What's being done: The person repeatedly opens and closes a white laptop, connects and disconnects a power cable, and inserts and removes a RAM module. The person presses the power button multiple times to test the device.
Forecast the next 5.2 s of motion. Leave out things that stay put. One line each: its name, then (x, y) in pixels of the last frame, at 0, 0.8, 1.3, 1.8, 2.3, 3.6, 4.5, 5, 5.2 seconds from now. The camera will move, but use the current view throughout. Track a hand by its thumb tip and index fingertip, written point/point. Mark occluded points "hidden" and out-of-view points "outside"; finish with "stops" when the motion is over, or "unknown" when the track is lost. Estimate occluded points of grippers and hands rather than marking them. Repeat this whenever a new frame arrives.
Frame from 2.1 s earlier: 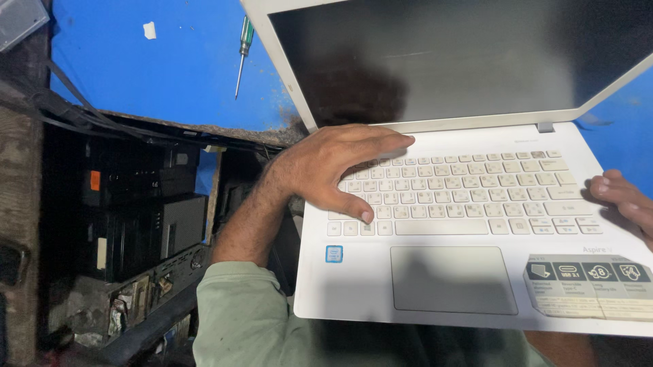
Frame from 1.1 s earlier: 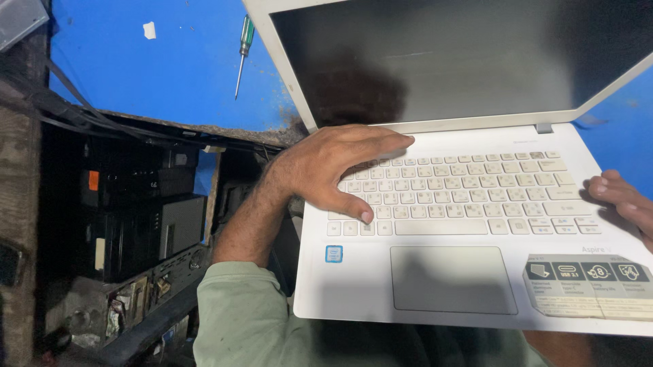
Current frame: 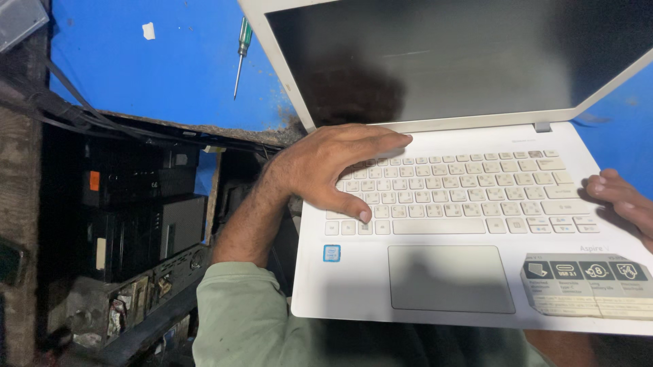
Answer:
left hand: (368, 223)/(403, 140) (369, 223)/(404, 140) (369, 223)/(403, 140) (378, 229)/(416, 137) (371, 194)/(410, 139) (368, 220)/(401, 144) stops

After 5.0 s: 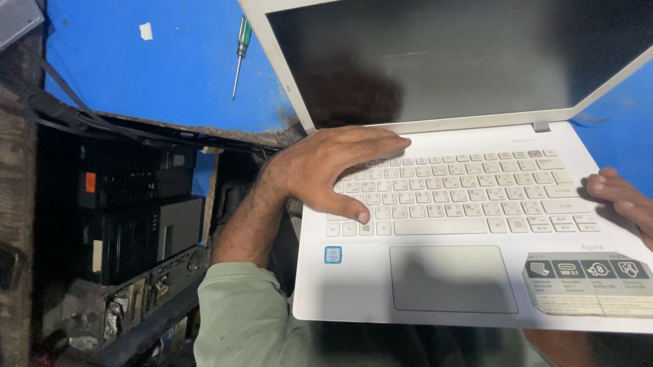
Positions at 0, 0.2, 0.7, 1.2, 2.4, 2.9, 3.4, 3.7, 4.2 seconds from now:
white laptop: (461, 157) (461, 158) (461, 156) (462, 156) (447, 159) (430, 156) (449, 155) (469, 157) (466, 155)
left hand: (368, 223)/(400, 143) (367, 224)/(400, 143) (368, 221)/(400, 142) (368, 223)/(400, 142) (379, 215)/(403, 134) (381, 207)/(402, 125) (372, 215)/(400, 135) (378, 213)/(409, 135) (377, 213)/(404, 138)

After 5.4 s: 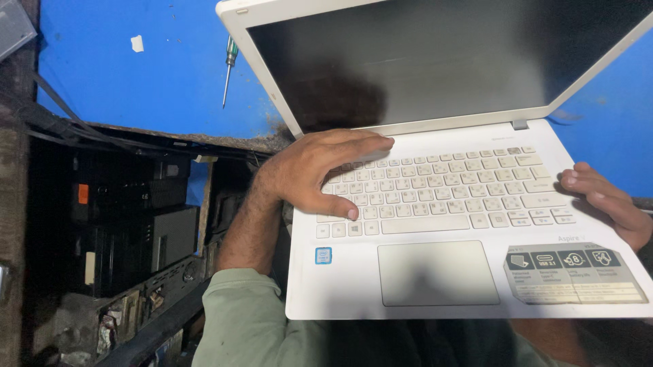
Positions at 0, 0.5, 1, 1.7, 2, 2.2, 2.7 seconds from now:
left hand: (359, 218)/(384, 141) (357, 218)/(384, 140) (358, 219)/(385, 141) (324, 193)/(378, 150) stops
right hand: (571, 257)/(581, 188) (576, 263)/(577, 192) (572, 255)/(589, 193) (558, 259)/(598, 195) (556, 258)/(595, 195) (560, 259)/(593, 195) (557, 258)/(590, 191)

